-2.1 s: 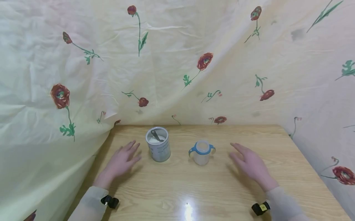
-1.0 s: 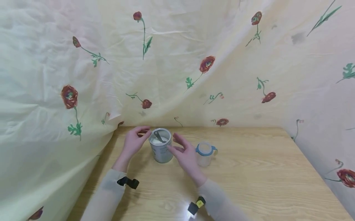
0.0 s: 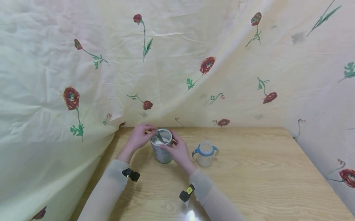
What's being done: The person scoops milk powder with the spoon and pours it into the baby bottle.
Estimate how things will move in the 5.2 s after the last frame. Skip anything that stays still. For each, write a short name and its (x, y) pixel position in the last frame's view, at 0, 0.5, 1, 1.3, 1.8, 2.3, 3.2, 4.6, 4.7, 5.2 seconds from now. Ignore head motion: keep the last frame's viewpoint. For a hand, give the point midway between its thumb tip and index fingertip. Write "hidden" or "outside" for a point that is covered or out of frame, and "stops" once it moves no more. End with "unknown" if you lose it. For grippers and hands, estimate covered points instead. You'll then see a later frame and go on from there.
left hand: (163, 131) (163, 132) (163, 133) (164, 134) (166, 137) (165, 136) (168, 142) (157, 137) stops

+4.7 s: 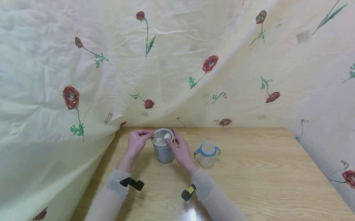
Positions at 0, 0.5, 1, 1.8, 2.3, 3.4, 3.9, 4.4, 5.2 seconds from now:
left hand: (159, 133) (157, 134) (155, 133) (151, 134) (150, 134) (150, 133) (150, 133) (150, 133) (156, 130)
right hand: (175, 133) (175, 132) (175, 133) (175, 134) (175, 134) (176, 135) (184, 138) (202, 139) (220, 144)

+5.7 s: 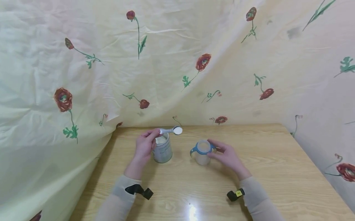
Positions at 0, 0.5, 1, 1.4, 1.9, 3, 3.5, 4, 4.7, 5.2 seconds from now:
metal measuring spoon: (171, 131) (182, 131) (192, 136) (195, 140) (196, 143) stops
left hand: (165, 130) (176, 131) (187, 135) (191, 139) (193, 141) (199, 148) (199, 151) (199, 153) (199, 154) (197, 147)

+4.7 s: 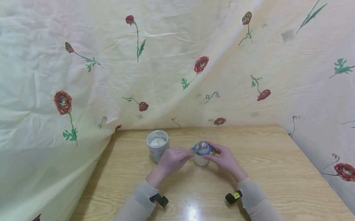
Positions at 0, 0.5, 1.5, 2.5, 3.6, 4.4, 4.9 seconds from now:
metal measuring spoon: (199, 148) (197, 146) (193, 144) (173, 131) (149, 139) (152, 139) (152, 139)
left hand: (198, 155) (196, 148) (190, 143) (168, 134) (146, 139) (152, 139) (153, 141)

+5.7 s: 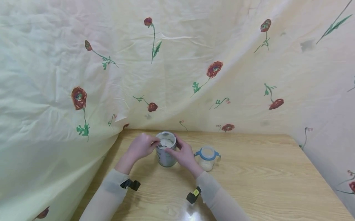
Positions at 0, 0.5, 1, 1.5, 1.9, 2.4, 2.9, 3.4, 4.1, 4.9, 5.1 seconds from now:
metal measuring spoon: (161, 146) (164, 144) (163, 140) (164, 141) (163, 139) (158, 139) stops
left hand: (165, 143) (165, 140) (163, 136) (163, 137) (161, 137) (154, 138) stops

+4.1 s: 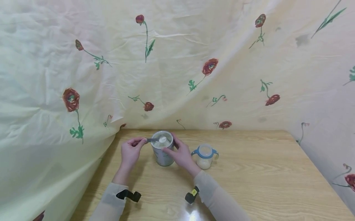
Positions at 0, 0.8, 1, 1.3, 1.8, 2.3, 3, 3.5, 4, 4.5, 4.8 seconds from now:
metal measuring spoon: (155, 140) (156, 139) (156, 139) (155, 139) (155, 136) (156, 134) (167, 136) (178, 138) (192, 141) (197, 143) (198, 145)
left hand: (151, 139) (152, 138) (152, 138) (152, 138) (151, 137) (152, 137) (161, 139) (172, 140) (186, 142) (192, 144) (193, 144)
right hand: (173, 140) (173, 140) (173, 140) (174, 139) (177, 138) (194, 140) (215, 146) (213, 149) stops

